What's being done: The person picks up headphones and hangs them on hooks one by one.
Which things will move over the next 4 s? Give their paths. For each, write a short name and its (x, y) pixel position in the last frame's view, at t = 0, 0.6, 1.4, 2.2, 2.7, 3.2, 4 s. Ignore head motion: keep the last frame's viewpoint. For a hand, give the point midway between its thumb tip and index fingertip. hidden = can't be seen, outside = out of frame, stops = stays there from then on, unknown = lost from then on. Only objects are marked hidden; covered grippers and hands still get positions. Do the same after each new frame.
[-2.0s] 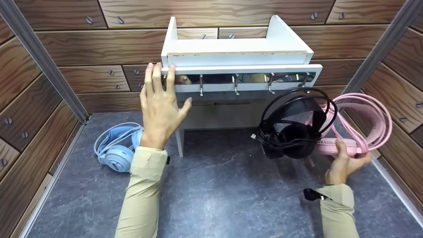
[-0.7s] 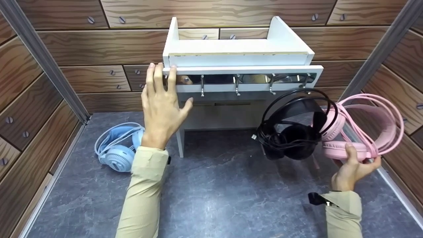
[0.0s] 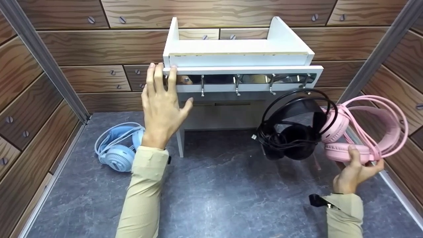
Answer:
pink headphones: (365, 131) (365, 131) (366, 134) (369, 137) (370, 139) (369, 141) (372, 141)
right hand: (366, 151) (368, 152) (370, 156) (372, 160) (374, 162) (373, 163) (381, 165)

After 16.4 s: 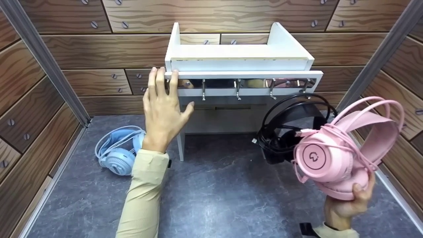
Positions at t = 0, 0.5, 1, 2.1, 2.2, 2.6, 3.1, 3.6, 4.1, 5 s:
pink headphones: hidden hidden hidden (336, 146) (334, 145) (332, 145) (329, 145) (326, 145) (324, 145) (319, 145)

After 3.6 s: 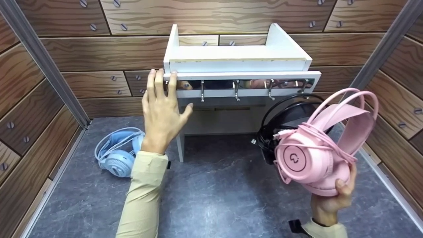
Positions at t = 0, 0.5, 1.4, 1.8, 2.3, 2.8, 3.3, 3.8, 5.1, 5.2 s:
pink headphones: (325, 145) (323, 145) (318, 145) (316, 145) (314, 145) (313, 144) (310, 144) (308, 143) (297, 140) (297, 140)
right hand: (342, 169) (340, 169) (337, 169) (337, 168) (335, 168) (333, 169) (331, 168) (329, 168) (320, 165) (319, 165)

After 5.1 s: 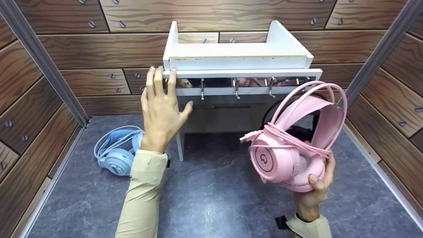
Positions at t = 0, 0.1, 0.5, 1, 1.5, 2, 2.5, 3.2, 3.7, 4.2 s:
pink headphones: (298, 139) (297, 139) (293, 140) (293, 141) (289, 142) (285, 142) (282, 143) (277, 144) (274, 144) (271, 145)
right hand: (321, 164) (320, 164) (317, 164) (316, 165) (314, 165) (310, 166) (307, 166) (302, 166) (300, 166) (298, 166)

